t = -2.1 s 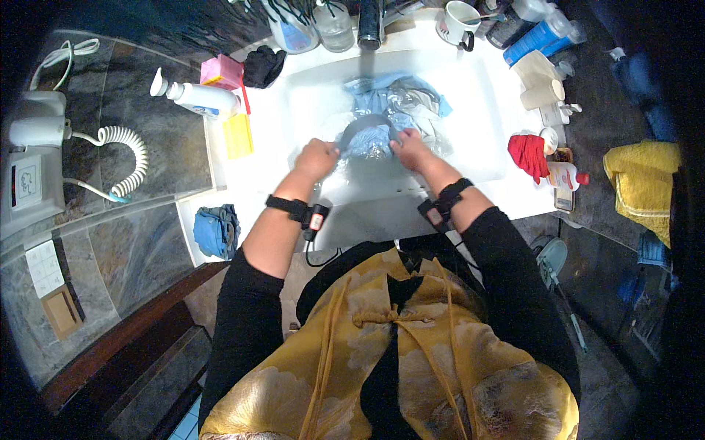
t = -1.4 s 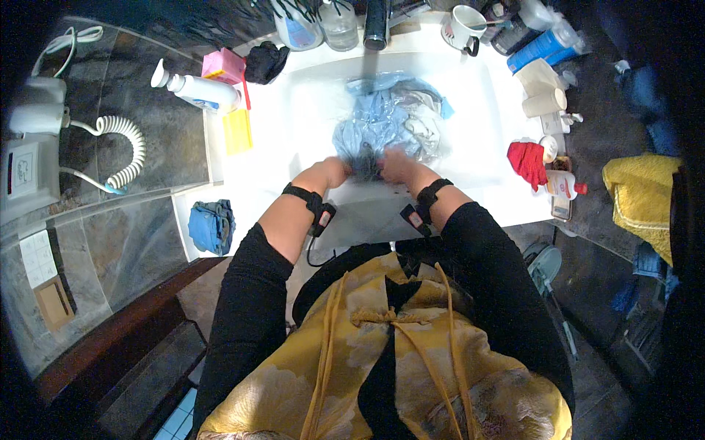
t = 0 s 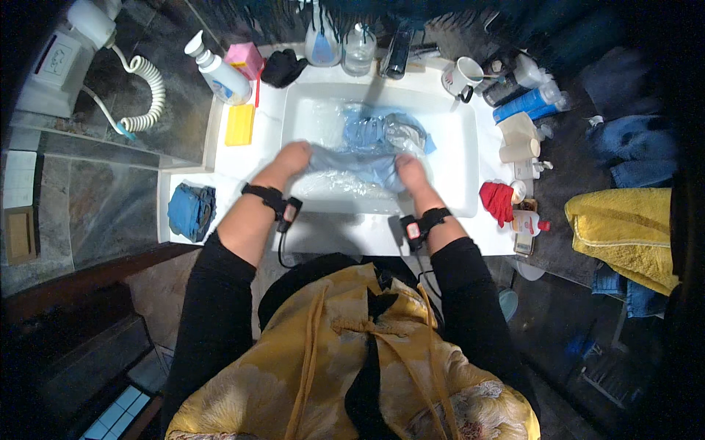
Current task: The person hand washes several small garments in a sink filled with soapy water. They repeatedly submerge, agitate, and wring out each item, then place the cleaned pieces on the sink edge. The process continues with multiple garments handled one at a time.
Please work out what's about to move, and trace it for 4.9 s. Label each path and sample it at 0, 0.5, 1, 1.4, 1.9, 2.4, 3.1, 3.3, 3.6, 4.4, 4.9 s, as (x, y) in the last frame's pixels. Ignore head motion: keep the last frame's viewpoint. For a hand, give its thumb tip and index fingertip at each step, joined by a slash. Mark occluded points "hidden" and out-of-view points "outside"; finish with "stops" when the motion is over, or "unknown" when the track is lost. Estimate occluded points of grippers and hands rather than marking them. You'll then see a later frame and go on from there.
light blue underwear with gray waistband: (352, 165) (380, 121) (389, 136) (398, 149) (372, 161) (406, 147) (392, 144) (387, 142) (380, 148) (375, 143) (368, 143)
left hand: (310, 147)/(309, 150) (292, 80)/(296, 77) (350, 114)/(358, 116) (388, 170)/(396, 176) (383, 126)/(379, 118) (389, 150)/(403, 130) (368, 147)/(374, 125) (384, 150)/(391, 127) (379, 124)/(379, 113) (355, 157)/(354, 144) (350, 116)/(354, 120)
right hand: (397, 158)/(397, 157) (463, 113)/(457, 120) (438, 121)/(427, 124) (435, 127)/(406, 123) (382, 152)/(377, 142) (412, 123)/(400, 121) (420, 141)/(410, 132) (412, 130)/(398, 117) (393, 129)/(365, 124) (396, 139)/(382, 134) (373, 138)/(360, 143)

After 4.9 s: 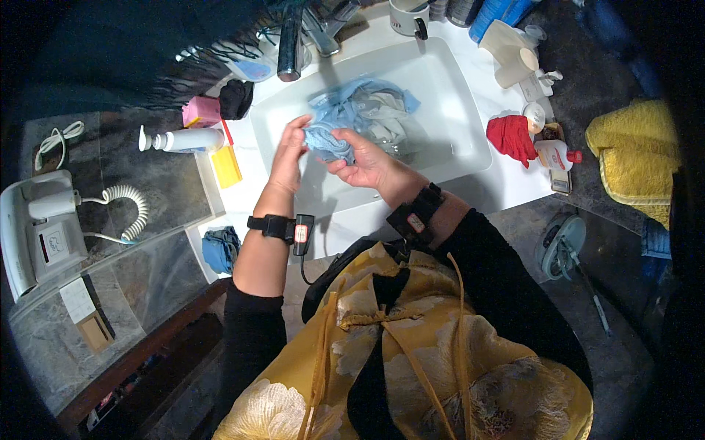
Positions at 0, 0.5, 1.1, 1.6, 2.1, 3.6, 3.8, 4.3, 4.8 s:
light blue underwear with gray waistband: (328, 141) (321, 163) (334, 150) (326, 141) (303, 170) (344, 148) (333, 143) (301, 142) (279, 160)
left hand: (292, 128)/(306, 123) (322, 129)/(328, 125) (339, 140)/(333, 134) (284, 119)/(320, 117) (286, 137)/(295, 120) (334, 128)/(333, 130) (327, 126)/(332, 129) (285, 162)/(292, 132) (270, 168)/(244, 136)
right hand: (331, 133)/(323, 143) (309, 161)/(311, 166) (317, 179)/(322, 163) (323, 138)/(316, 157) (295, 164)/(294, 180) (334, 174)/(341, 167) (323, 167)/(333, 166) (328, 107)/(320, 120) (265, 62)/(256, 89)

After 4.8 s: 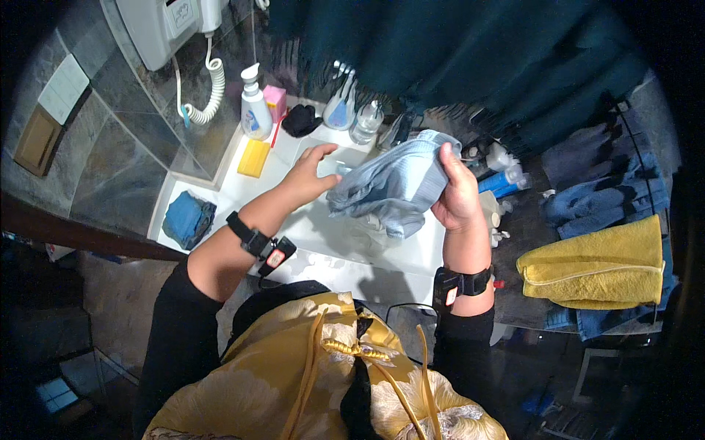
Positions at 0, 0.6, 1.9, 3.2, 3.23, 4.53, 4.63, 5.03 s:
light blue underwear with gray waistband: (393, 183) (422, 145) (377, 177) (330, 184) (332, 188) (184, 206) stops
light gray underwear with gray waistband: (372, 212) (372, 212) (372, 212) (372, 212) (372, 212) (372, 212) (372, 212) (368, 228)
left hand: (347, 184)/(342, 152) (356, 183)/(387, 171) (364, 165)/(366, 118) (308, 155)/(313, 135) (312, 163)/(317, 141) (217, 237)/(200, 211) (212, 226)/(195, 211) (190, 220)/(187, 217)
right hand: (447, 143)/(420, 144) (457, 116)/(449, 115) (427, 156)/(405, 161) (397, 173)/(344, 184) (394, 171)/(340, 182) (385, 208)/(377, 215) (390, 215)/(386, 220) (363, 250)/(364, 242)

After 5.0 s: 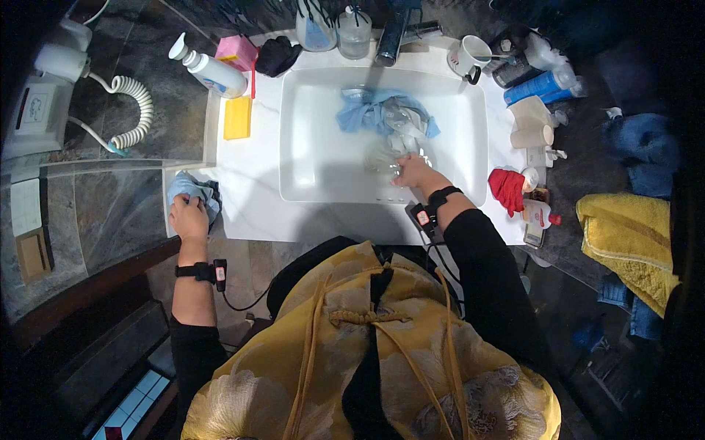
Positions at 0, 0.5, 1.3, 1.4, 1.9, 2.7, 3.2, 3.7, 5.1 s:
light gray underwear with gray waistband: (399, 148) (394, 159) (367, 166) (365, 163) (375, 158) (354, 163) (358, 167) hidden (358, 152)
left hand: (199, 205)/(196, 203) (260, 191)/(256, 177) (343, 152)/(330, 147) (346, 153)/(327, 137) (388, 155)/(377, 138) (354, 184)/(348, 151) (339, 166)/(348, 152) (398, 157)/(399, 153) (347, 157)/(338, 141)
right hand: (397, 175)/(397, 165) (391, 145)/(386, 149) (400, 154)/(399, 148) (392, 154)/(396, 145) (390, 134)/(367, 143) (372, 170)/(370, 161) (379, 169)/(371, 156) (402, 137)/(381, 141) (365, 171)/(363, 156)

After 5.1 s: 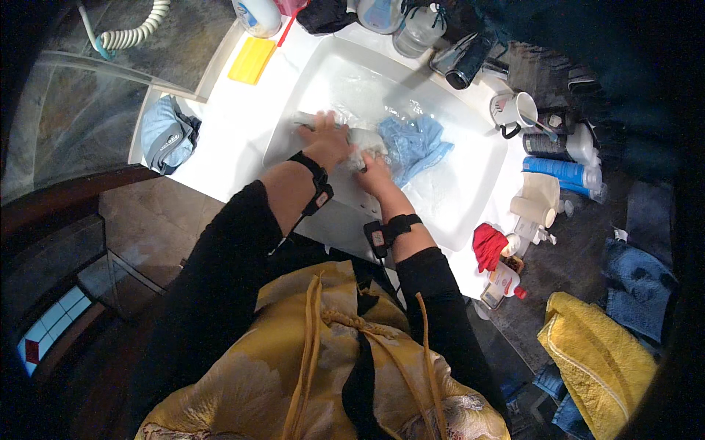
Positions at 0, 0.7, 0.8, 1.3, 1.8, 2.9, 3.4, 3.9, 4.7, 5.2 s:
light gray underwear with gray waistband: (358, 145) (353, 155) (354, 157) (364, 166) (373, 180) (437, 170) (390, 163) (374, 160) (367, 164) (400, 161)
left hand: (347, 148)/(343, 127) (340, 151)/(342, 140) (334, 152)/(333, 145) (325, 148)/(326, 146) (319, 160)/(323, 159) (335, 80)/(361, 74) (320, 119)/(332, 115) (343, 165)/(353, 160) (336, 154)/(341, 153) (343, 116)/(350, 118)
right hand: (357, 167)/(361, 152) (377, 163)/(379, 153) (376, 169)/(378, 161) (399, 186)/(408, 182) (420, 206)/(433, 206) (518, 203)/(521, 193) (450, 177)/(446, 173) (395, 187)/(386, 171) (397, 176)/(392, 173) (470, 165)/(461, 164)

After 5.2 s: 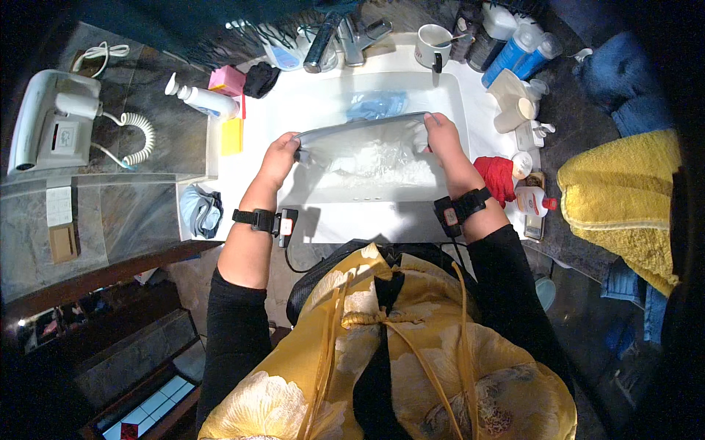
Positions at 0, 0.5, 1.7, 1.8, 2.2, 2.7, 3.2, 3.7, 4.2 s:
light gray underwear with gray waistband: (361, 148) (384, 167) (387, 129) (382, 128) (372, 127) (385, 153) (373, 166) (360, 152) (362, 152)
left hand: (297, 140)/(306, 139) (381, 177)/(393, 166) (378, 107)/(379, 94) (368, 100)/(367, 88) (356, 92)/(352, 81) (367, 177)/(385, 168) (358, 163)/(377, 131) (356, 139)/(355, 115) (347, 119)/(358, 133)
right hand: (425, 115)/(423, 121) (379, 139)/(371, 140) (402, 121)/(369, 127) (401, 126)/(370, 134) (398, 134)/(368, 149) (391, 126)/(373, 134) (357, 161)/(351, 152) (364, 129)/(351, 139) (353, 151)/(348, 157)

